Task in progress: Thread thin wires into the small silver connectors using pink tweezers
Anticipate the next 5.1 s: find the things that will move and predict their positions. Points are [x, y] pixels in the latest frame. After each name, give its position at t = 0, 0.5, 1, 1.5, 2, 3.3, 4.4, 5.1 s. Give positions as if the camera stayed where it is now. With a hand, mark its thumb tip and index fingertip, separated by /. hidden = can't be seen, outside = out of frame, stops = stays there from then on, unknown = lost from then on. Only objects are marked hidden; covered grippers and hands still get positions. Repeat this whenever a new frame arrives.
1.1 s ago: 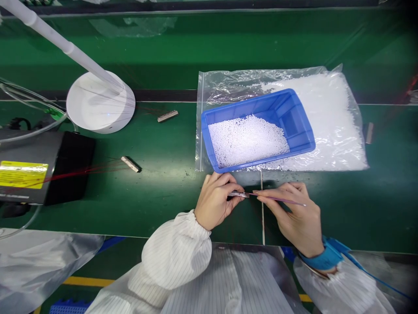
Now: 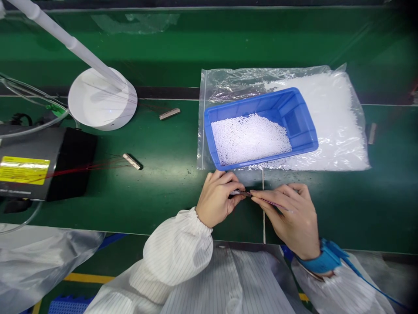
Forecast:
pink tweezers: [269, 202] [277, 201] [277, 200] [276, 203] [276, 203] [325, 200] [359, 194] [270, 132]
right hand: [257, 199]/[252, 194] [261, 198]/[257, 193] [261, 197]/[257, 193] [260, 199]/[257, 194] [260, 199]/[257, 195] [295, 198]/[287, 195] [338, 190]/[312, 183] [255, 136]/[253, 133]

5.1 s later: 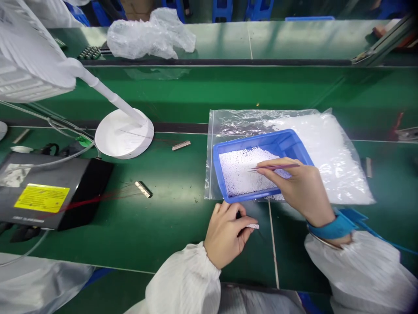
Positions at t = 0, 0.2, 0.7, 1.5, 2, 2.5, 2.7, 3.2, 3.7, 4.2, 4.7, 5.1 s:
pink tweezers: [275, 167] [271, 164] [268, 166] [268, 166] [267, 166] [314, 232] [296, 236] [292, 234] [322, 247] [318, 260] [308, 258] [305, 259]
right hand: [262, 171]/[259, 167] [258, 169]/[257, 167] [256, 169]/[255, 169] [255, 169]/[255, 168] [255, 169]/[254, 168] [292, 230]/[287, 224] [280, 234]/[274, 228] [276, 233]/[270, 226] [299, 246]/[295, 238] [297, 254]/[293, 248] [290, 254]/[286, 249] [289, 254]/[286, 249]

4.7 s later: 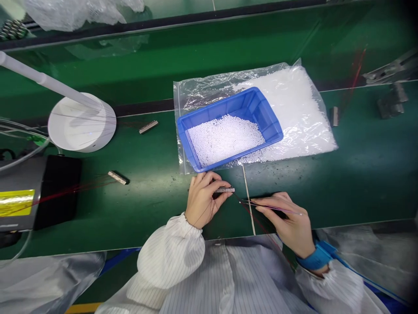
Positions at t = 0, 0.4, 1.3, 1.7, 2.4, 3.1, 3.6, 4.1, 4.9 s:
pink tweezers: [272, 208] [270, 208] [262, 189] [258, 190] [261, 190] [257, 193] [254, 196] [246, 137] [232, 129]
right hand: [259, 208]/[254, 204] [258, 208]/[253, 204] [249, 191]/[244, 188] [246, 192]/[242, 189] [247, 191]/[242, 189] [243, 194]/[239, 192] [242, 196]/[237, 193] [234, 141]/[233, 141] [222, 134]/[223, 137]

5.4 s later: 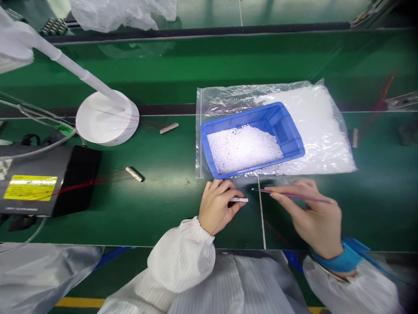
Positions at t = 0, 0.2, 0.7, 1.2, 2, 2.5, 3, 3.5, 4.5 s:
pink tweezers: [294, 195] [281, 203] [279, 205] [279, 205] [279, 204] [274, 206] [285, 204] [277, 149] [264, 141]
right hand: [275, 196]/[271, 192] [266, 203]/[262, 199] [263, 204]/[259, 199] [264, 205]/[260, 201] [263, 203]/[259, 201] [263, 205]/[258, 201] [270, 203]/[267, 199] [261, 152]/[260, 149] [251, 145]/[250, 147]

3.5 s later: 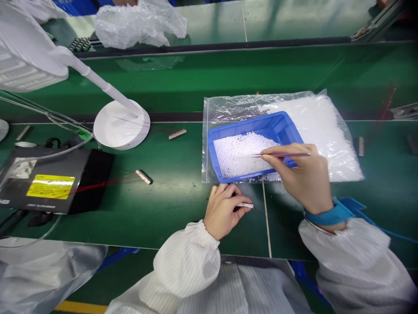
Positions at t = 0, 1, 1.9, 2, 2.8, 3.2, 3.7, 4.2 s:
pink tweezers: [281, 155] [268, 147] [283, 209] [283, 209] [283, 211] [278, 212] [307, 216] [265, 211]
left hand: [252, 206]/[253, 203] [251, 206]/[252, 204] [252, 206]/[251, 203] [252, 206]/[251, 203] [251, 206]/[251, 202] [252, 206]/[252, 202] [251, 206]/[251, 201] [225, 207]/[229, 201]
right hand: [266, 158]/[265, 155] [256, 151]/[255, 153] [269, 208]/[265, 206] [269, 209]/[265, 205] [268, 210]/[265, 207] [265, 210]/[260, 208] [284, 212]/[280, 206] [260, 216]/[258, 207]

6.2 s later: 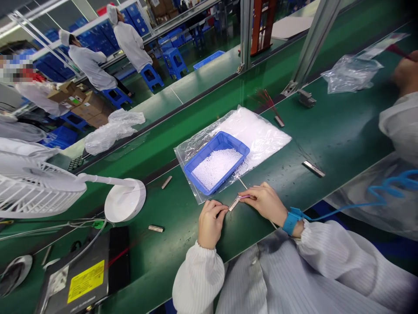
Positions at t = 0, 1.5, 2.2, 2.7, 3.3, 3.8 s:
pink tweezers: [248, 197] [271, 191] [269, 189] [311, 169] [406, 204] [359, 195]
small silver connector with thin wires: [234, 203] [192, 221] [190, 212] [180, 203] stops
left hand: [226, 208]/[231, 209] [190, 224]/[189, 220] [200, 216]/[183, 211] [188, 210]/[173, 205] [197, 220]/[184, 214] [242, 205]/[243, 197]
right hand: [240, 197]/[239, 197] [267, 198]/[264, 188] [264, 195]/[262, 187] [300, 175]/[303, 165] [370, 192]/[396, 196] [345, 188]/[345, 189]

